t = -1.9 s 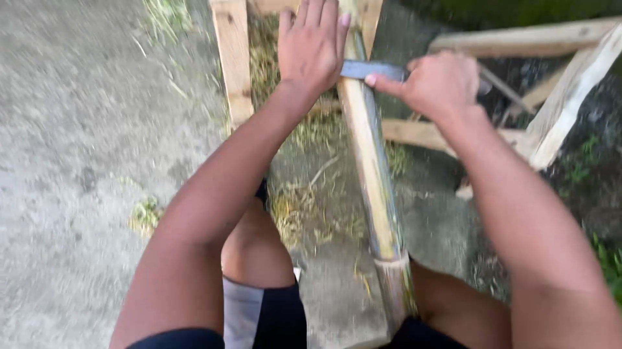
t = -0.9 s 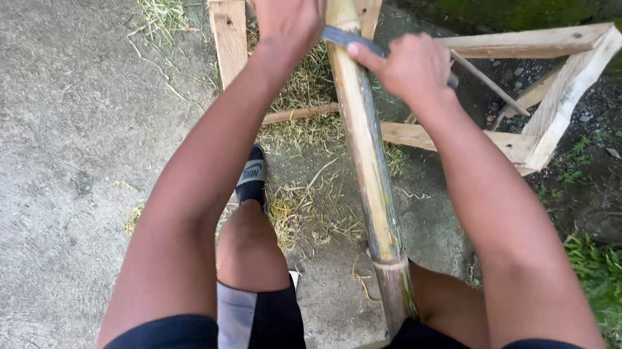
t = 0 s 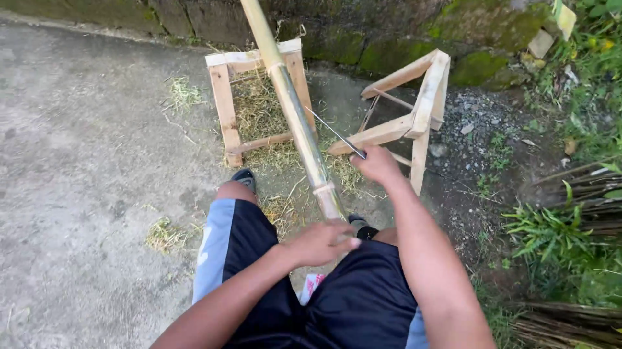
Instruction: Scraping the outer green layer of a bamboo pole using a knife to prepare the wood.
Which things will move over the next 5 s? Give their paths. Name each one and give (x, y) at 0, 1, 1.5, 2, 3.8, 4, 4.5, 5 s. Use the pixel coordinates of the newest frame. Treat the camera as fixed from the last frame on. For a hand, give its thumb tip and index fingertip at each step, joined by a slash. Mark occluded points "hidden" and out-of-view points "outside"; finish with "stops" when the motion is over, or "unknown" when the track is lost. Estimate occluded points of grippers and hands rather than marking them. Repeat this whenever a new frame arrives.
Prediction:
steel knife with dark handle: (336, 133) (349, 190) (350, 193) (350, 189) (330, 129) (347, 176) (341, 154) (339, 146)
left hand: (357, 242)/(353, 232) (315, 168)/(306, 155) (315, 167)/(302, 153) (314, 161)/(302, 147) unknown
right hand: (352, 160)/(363, 162) (335, 200)/(367, 198) (337, 201)/(369, 203) (333, 196)/(365, 198) (316, 131)/(337, 129) (333, 183)/(364, 185) (326, 160)/(355, 158) (325, 152)/(356, 159)

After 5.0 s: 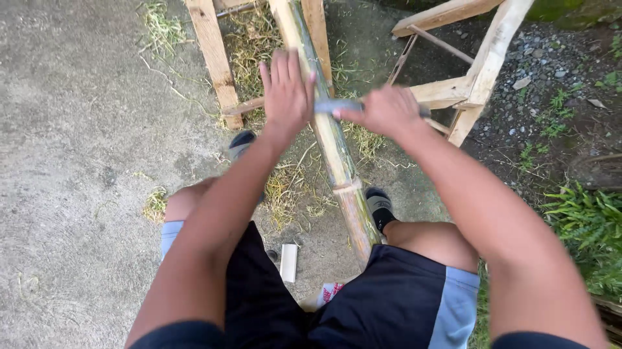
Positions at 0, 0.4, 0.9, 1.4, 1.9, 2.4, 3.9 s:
steel knife with dark handle: (356, 107) (383, 171) (366, 123) (372, 147) (384, 172) (375, 169) (354, 101)
left hand: (312, 71)/(292, 47) (339, 144)/(320, 121) (327, 83)/(313, 63) (324, 119)/(306, 100) (339, 147)/(318, 124) (328, 137)/(310, 115) (308, 70)/(293, 52)
right hand: (337, 119)/(379, 123) (366, 186)/(406, 184) (348, 136)/(387, 140) (353, 161)/(393, 158) (366, 189)/(406, 185) (356, 180)/(394, 178) (331, 114)/(375, 114)

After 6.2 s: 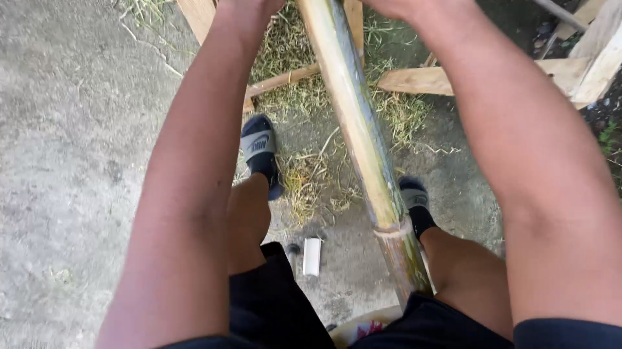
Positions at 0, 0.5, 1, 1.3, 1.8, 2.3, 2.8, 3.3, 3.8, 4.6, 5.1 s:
steel knife with dark handle: hidden (362, 30) (385, 9) (480, 104) (466, 139) (418, 167) (396, 177) (387, 164) (436, 233) (427, 219) (420, 228)
bamboo pole: (354, 114) (354, 114) (354, 114) (354, 114) (357, 145) (351, 133) (349, 131) (350, 136) (373, 171) stops

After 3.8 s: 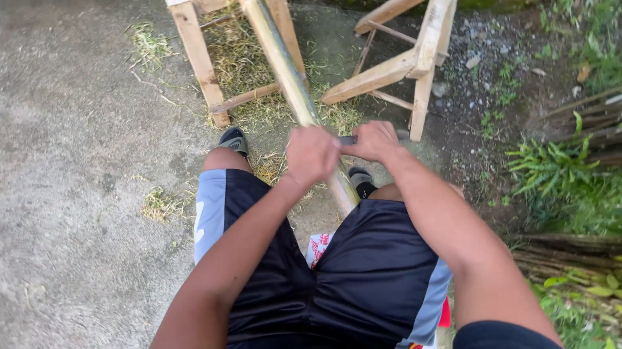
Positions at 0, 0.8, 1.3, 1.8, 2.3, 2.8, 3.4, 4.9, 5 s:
steel knife with dark handle: (348, 141) (343, 137) (340, 144) (340, 133) (342, 137) (343, 144) (341, 145) (349, 157) (349, 156)
left hand: (337, 145)/(331, 146) (311, 119)/(295, 109) (304, 128)/(285, 113) (305, 117)/(289, 103) (307, 117)/(291, 103) (309, 129)/(290, 111) (310, 123)/(291, 102) (322, 127)/(295, 101) (322, 127)/(295, 102)
right hand: (334, 149)/(361, 146) (326, 155)/(362, 144) (320, 158)/(359, 148) (322, 149)/(358, 142) (323, 151)/(361, 143) (325, 160)/(362, 149) (322, 159)/(358, 149) (327, 167)/(365, 164) (327, 165)/(365, 163)

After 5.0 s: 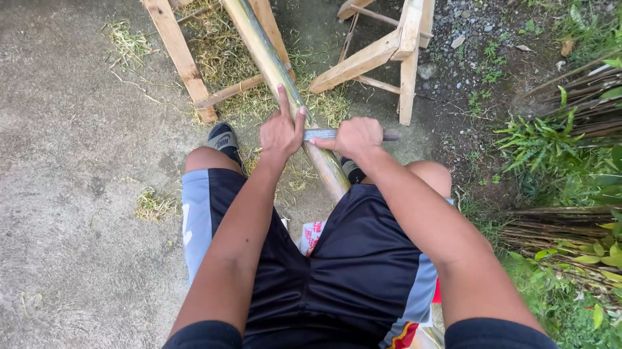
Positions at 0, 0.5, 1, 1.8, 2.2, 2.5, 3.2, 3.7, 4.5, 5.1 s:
left hand: (303, 107)/(275, 84) (304, 112)/(269, 93) (297, 110)/(266, 97) (298, 108)/(268, 96) (298, 110)/(268, 99) (298, 108)/(269, 97) (303, 109)/(273, 91) (305, 106)/(274, 86) (304, 107)/(271, 92) (304, 102)/(273, 81)

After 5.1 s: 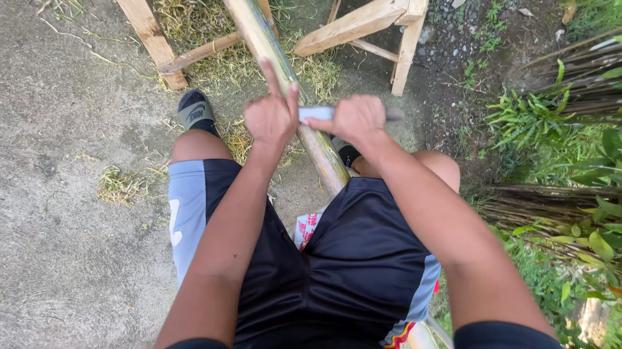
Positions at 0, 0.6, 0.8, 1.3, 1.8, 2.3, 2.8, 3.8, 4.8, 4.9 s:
steel knife with dark handle: (329, 113) (337, 125) (331, 122) (332, 126) (333, 124) (331, 118) (337, 125) stops
left hand: (295, 86)/(258, 60) (304, 93)/(267, 65) (301, 88)/(268, 58) (297, 95)/(259, 69) (302, 94)/(272, 65) (296, 101)/(258, 77) (299, 105)/(273, 86) (298, 107)/(267, 93) stops
right hand: (304, 128)/(347, 125) (312, 136)/(356, 134) (307, 132)/(350, 132) (306, 133)/(350, 128) (307, 136)/(349, 134) (307, 134)/(350, 124) (312, 142)/(357, 128) (313, 144)/(357, 126) (310, 145)/(357, 132) (312, 147)/(361, 133)

